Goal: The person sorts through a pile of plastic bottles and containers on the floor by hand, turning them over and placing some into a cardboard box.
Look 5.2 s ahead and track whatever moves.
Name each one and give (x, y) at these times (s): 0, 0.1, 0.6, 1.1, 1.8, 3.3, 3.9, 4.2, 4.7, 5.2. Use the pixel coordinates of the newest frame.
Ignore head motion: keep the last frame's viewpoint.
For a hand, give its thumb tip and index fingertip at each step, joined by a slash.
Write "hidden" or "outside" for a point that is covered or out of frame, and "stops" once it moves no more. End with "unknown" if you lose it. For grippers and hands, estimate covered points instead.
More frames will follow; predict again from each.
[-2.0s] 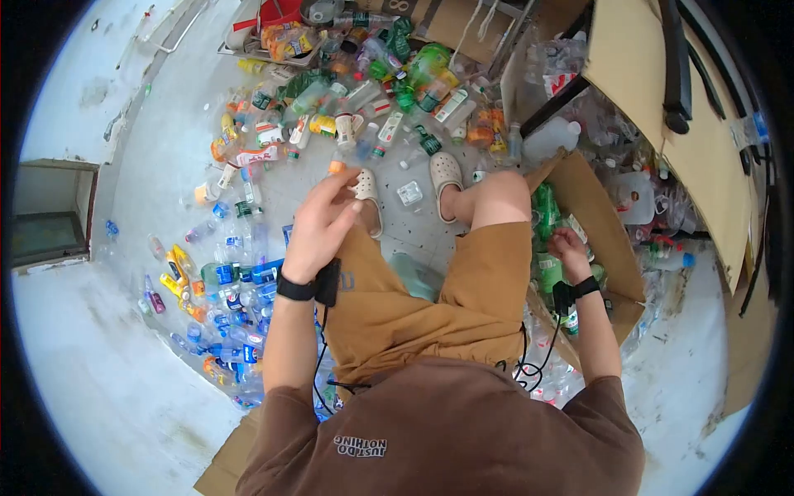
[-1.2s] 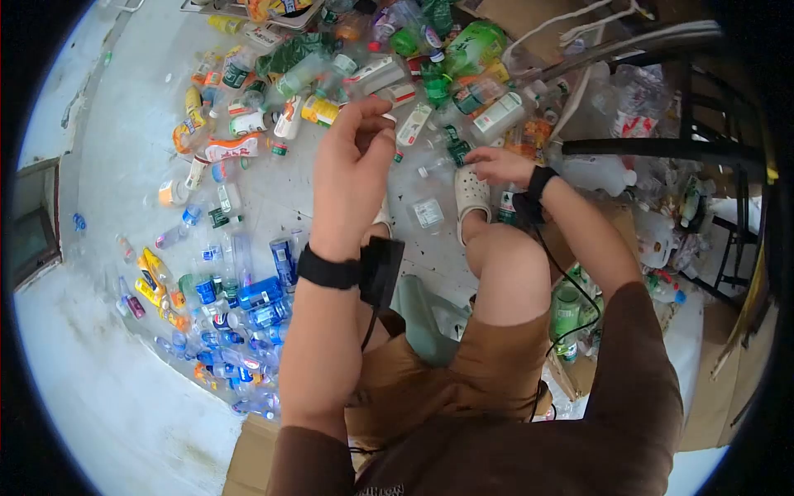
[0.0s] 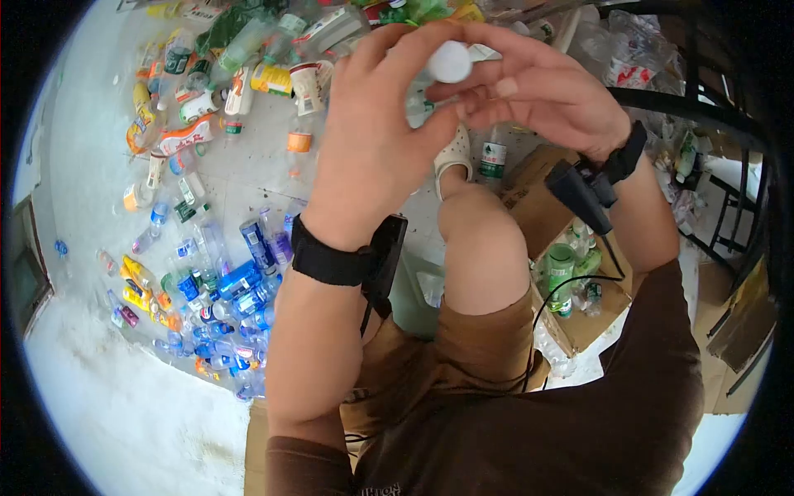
clear bottle with dark green label: (437, 77) (440, 66) (454, 27) (450, 28) (451, 112) (627, 339) (582, 336) (578, 331) (573, 324) (565, 322)
small water bottle with white and green label: (493, 155) (493, 155) (493, 155) (483, 163) (606, 254) (587, 210) stops
left hand: (443, 104)/(446, 35) (453, 101)/(460, 39) (423, 80)/(428, 41) (422, 86)/(430, 49) (399, 188)/(379, 142) (464, 453)/(470, 438) (409, 447)/(406, 429) (406, 445)/(403, 428) (415, 449)/(414, 431) (414, 445)/(411, 430)
right hand: (501, 75)/(446, 43) (513, 79)/(451, 33) (501, 148)/(502, 148) (480, 145)/(503, 135) (628, 273)/(620, 263) (614, 339)/(611, 329) (583, 336)/(591, 338) (572, 335)/(581, 335) (557, 330)/(560, 330) (561, 321)/(562, 319)

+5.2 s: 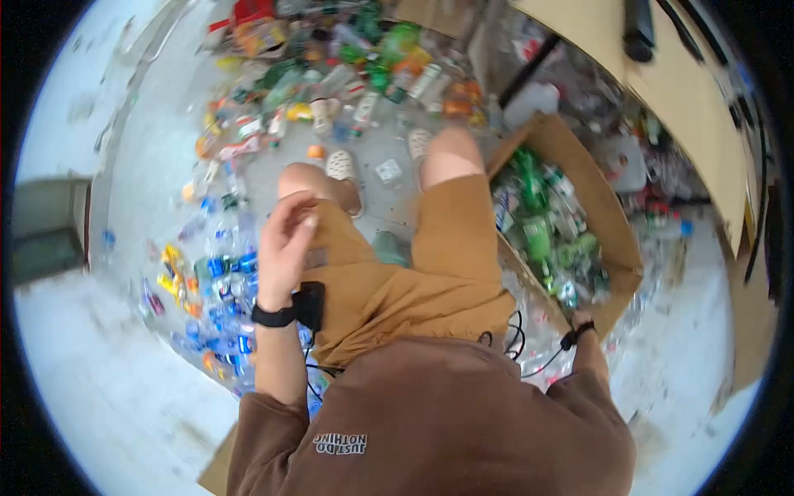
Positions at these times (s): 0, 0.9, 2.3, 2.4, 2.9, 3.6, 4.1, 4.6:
large clear bottle with green floral label: (398, 89) (398, 89) (377, 54) (351, 46) (296, 31) (309, 29) (312, 41) (225, 183)
left hand: (313, 221)/(311, 197) (317, 59)/(321, 48) (315, 63)/(311, 48) (321, 61)/(315, 47) (295, 55)/(281, 51) (301, 52)/(289, 51) (275, 95)/(261, 88) (207, 258)/(195, 253)
right hand: (568, 312)/(570, 312) (467, 102)/(464, 101) (378, 56)/(383, 43) (369, 47)/(370, 35) (384, 94)/(380, 89) (392, 100)/(387, 96) (582, 198)/(580, 182) (570, 214)/(580, 202)

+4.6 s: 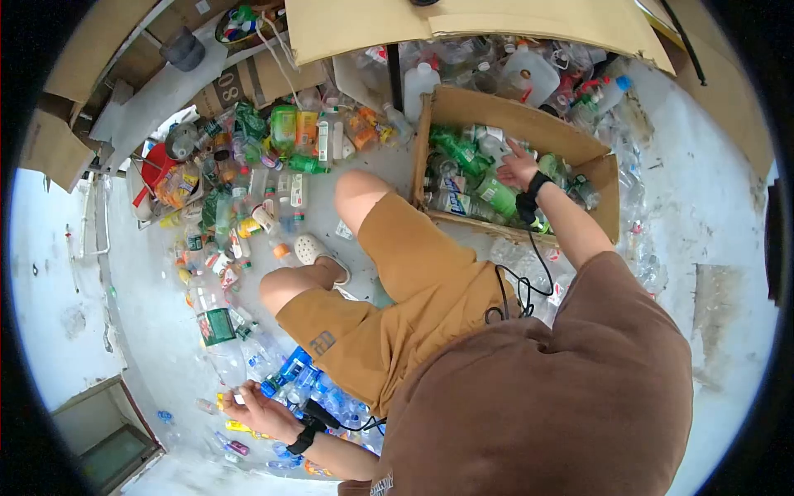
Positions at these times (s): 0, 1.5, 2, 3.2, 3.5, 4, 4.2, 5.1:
large clear bottle with green floral label: (217, 329) (586, 189) (575, 183) hidden hidden hidden hidden hidden
small clear bottle with purple label: (263, 160) (263, 160) (263, 160) (263, 160) (263, 160) (263, 160) (263, 160) (281, 153)
left hand: (239, 388)/(230, 389) (286, 343)/(276, 327) (286, 335)/(278, 320) (281, 185)/(279, 174) (268, 165)/(263, 157) (249, 166)/(243, 159) (248, 169)/(243, 161) (230, 244)/(211, 232)
right hand: (505, 159)/(508, 142) (592, 194)/(583, 202) (569, 191)/(572, 196) (300, 140)/(301, 142) (285, 152)/(288, 152) (249, 150)/(248, 129) (245, 152)/(243, 132) (273, 152)/(271, 162)

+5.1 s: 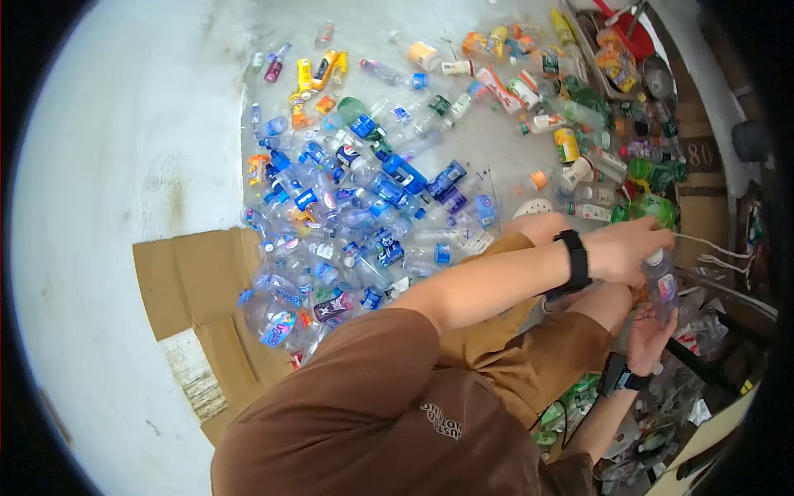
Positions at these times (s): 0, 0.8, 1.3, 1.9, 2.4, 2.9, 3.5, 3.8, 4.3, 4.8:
large bottle with bright green label: (653, 210) (653, 210) (653, 210) (653, 210) (653, 210) (653, 210) (653, 210) (653, 210) (655, 211) (664, 237)
left hand: (640, 275)/(657, 250) (305, 263)/(309, 265) (395, 219)/(395, 209) (430, 247)/(433, 231) (421, 249)/(423, 233) (426, 244)/(428, 228) (664, 255)/(671, 245) (669, 269)/(674, 262) (680, 256)/(686, 247) (676, 263)/(683, 257)
right hand: (674, 309)/(666, 295) (625, 372)/(621, 351) (595, 452)/(611, 427) unknown

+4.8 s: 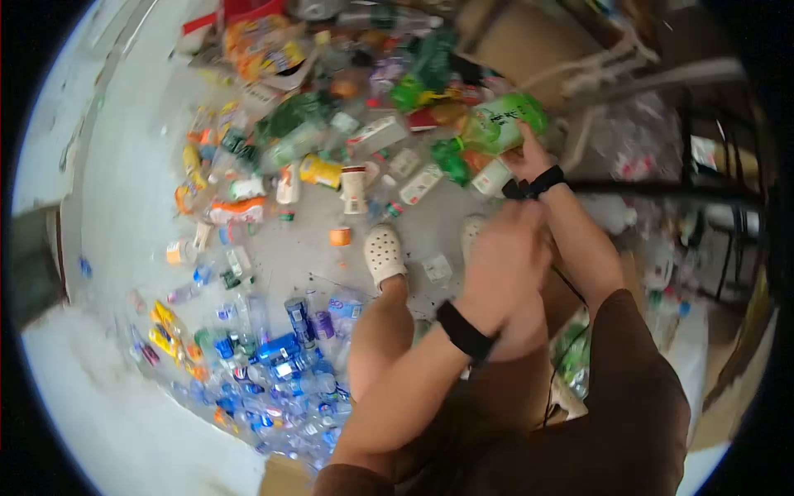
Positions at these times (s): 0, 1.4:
large bottle with bright green label: (502, 124) (596, 342)
left hand: (539, 241)/(543, 215) (325, 472)/(313, 456)
right hand: (518, 123)/(508, 128) (602, 355)/(592, 350)

